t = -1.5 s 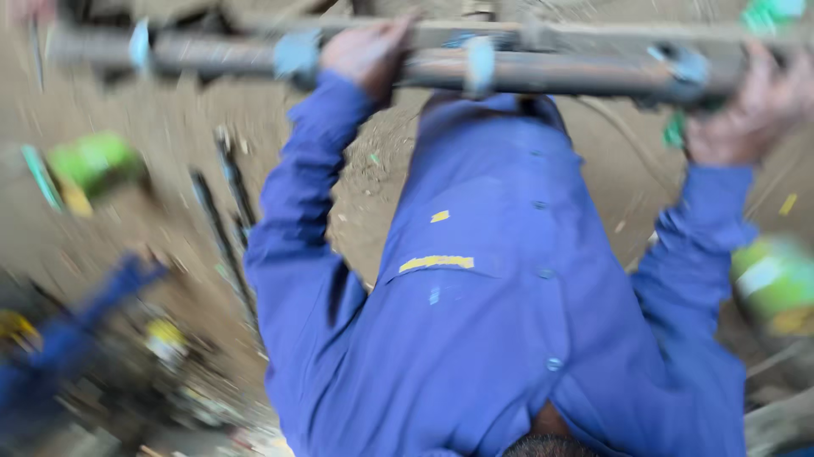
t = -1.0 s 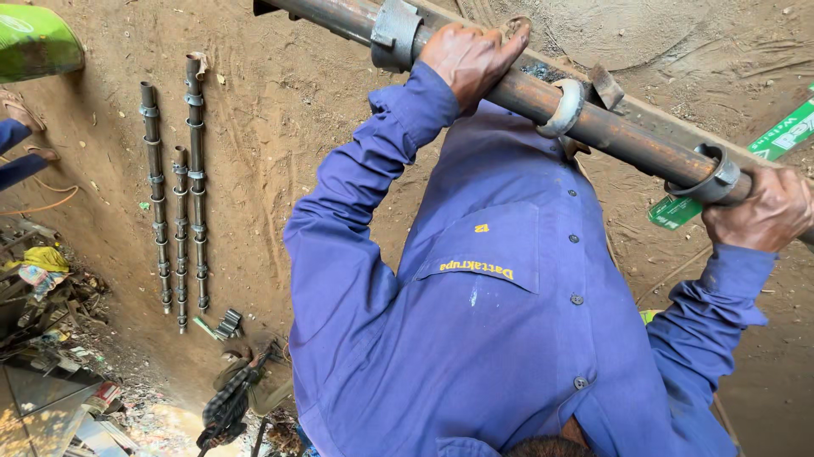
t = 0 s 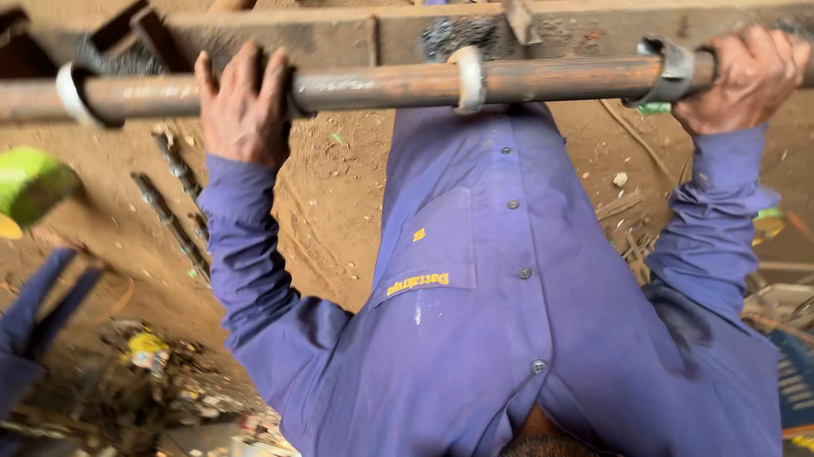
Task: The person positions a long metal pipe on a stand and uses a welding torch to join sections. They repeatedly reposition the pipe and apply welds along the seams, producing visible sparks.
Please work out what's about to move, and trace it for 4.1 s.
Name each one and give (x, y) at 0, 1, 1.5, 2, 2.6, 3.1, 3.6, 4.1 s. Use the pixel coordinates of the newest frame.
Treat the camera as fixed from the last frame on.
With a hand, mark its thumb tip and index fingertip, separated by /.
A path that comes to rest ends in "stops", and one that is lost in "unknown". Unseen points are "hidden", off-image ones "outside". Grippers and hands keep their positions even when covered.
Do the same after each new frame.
long metal pipe with collars: (471, 81) (456, 86) (443, 75) (463, 77) (482, 63) (577, 29) (741, 0) (750, 94)
left hand: (265, 100)/(272, 51) (349, 87)/(356, 57) (348, 80)/(352, 64) (364, 80)/(359, 71) (360, 64)/(356, 50) (330, 66)/(326, 35) (532, 80)/(577, 6) (801, 83)/outside
right hand: (699, 78)/(713, 71) (679, 108)/(699, 92) unknown

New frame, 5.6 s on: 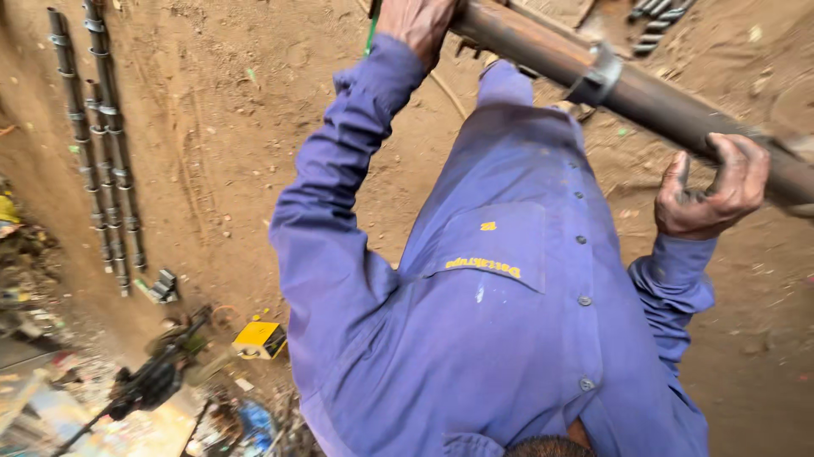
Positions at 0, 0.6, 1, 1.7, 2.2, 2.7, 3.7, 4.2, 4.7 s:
long metal pipe with collars: (610, 86) (630, 95) (582, 71) (612, 86) (662, 110) (775, 161) outside (808, 218) outside
right hand: (678, 169)/(703, 141) (644, 143)/(687, 96) (755, 257)/(802, 280) (765, 267)/(783, 275) unknown

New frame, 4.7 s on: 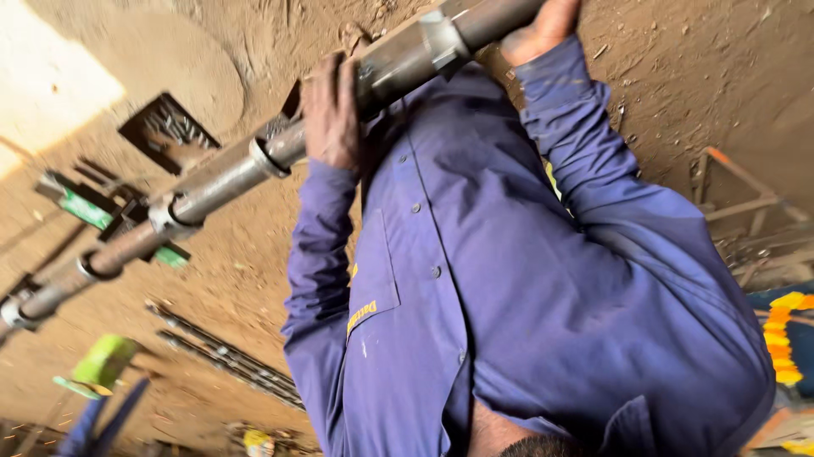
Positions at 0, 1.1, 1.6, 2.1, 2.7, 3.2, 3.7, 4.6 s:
long metal pipe with collars: (362, 89) (391, 59) (387, 58) (352, 100) (361, 33) (356, 46) (346, 41) (409, 54)
left hand: (341, 95)/(341, 49) (385, 74)/(359, 6) (383, 84)/(360, 18) (391, 89)/(385, 42) outside outside outside (312, 154)/(280, 110)
right hand: outside outside outside (594, 34)/outside outside outside outside (537, 6)/outside

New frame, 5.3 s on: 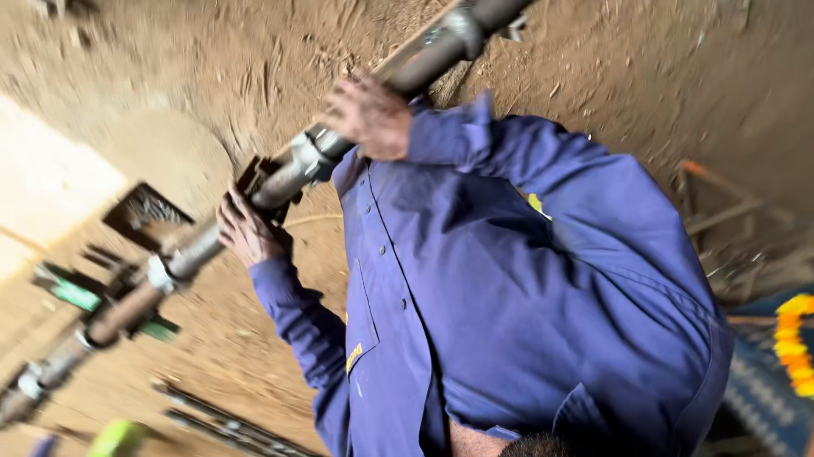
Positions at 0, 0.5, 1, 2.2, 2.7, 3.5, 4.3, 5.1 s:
long metal pipe with collars: (290, 175) (304, 150) (317, 128) (221, 184) (158, 261) (92, 306) (1, 395) outside
left hand: (269, 215)/(223, 178) (443, 64)/(433, 34) (476, 3)/outside (328, 301)/(326, 306) (299, 308)/(296, 314) (264, 346)/(264, 352) (231, 375)/(233, 380) (172, 401)/(179, 402)
right hand: (340, 135)/(316, 100) outside outside (224, 221)/(158, 193) (175, 289)/(115, 258) (93, 326)/(50, 314) (10, 403)/outside (1, 418)/outside

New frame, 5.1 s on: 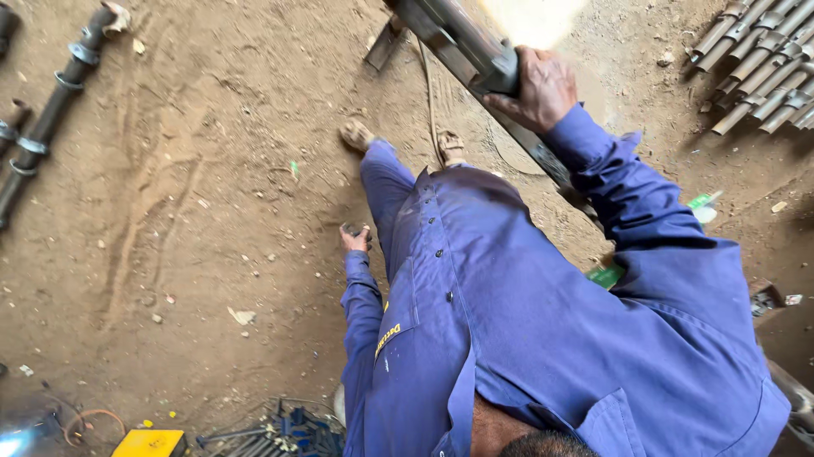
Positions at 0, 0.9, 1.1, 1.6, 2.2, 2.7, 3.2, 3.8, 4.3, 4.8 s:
long metal pipe with collars: (521, 86) (528, 96) (494, 91) stops
left hand: (371, 218)/(347, 213) (210, 102)/(191, 87) (232, 115)/(213, 102) outside outside outside outside outside outside outside
right hand: (486, 99)/(519, 54) outside outside outside outside outside outside outside outside outside

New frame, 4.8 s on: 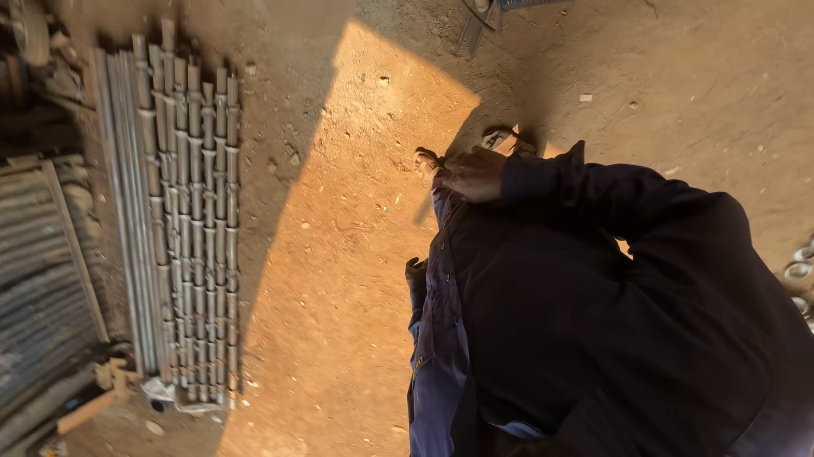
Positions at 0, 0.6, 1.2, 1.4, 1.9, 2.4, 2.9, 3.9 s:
welding electrode holder with red tip: (521, 4) (521, 4) outside outside (532, 84) (480, 52) (453, 28) (461, 17)
left hand: (415, 255)/(400, 252) (347, 173)/(333, 163) (322, 122)/(308, 107) (325, 72)/(312, 45) outside outside outside outside
right hand: (460, 189)/(454, 180) (455, 124)/(468, 98) outside outside (532, 90)/(553, 87) (429, 90)/(470, 75) (402, 66)/(463, 51) (407, 48)/(467, 48)

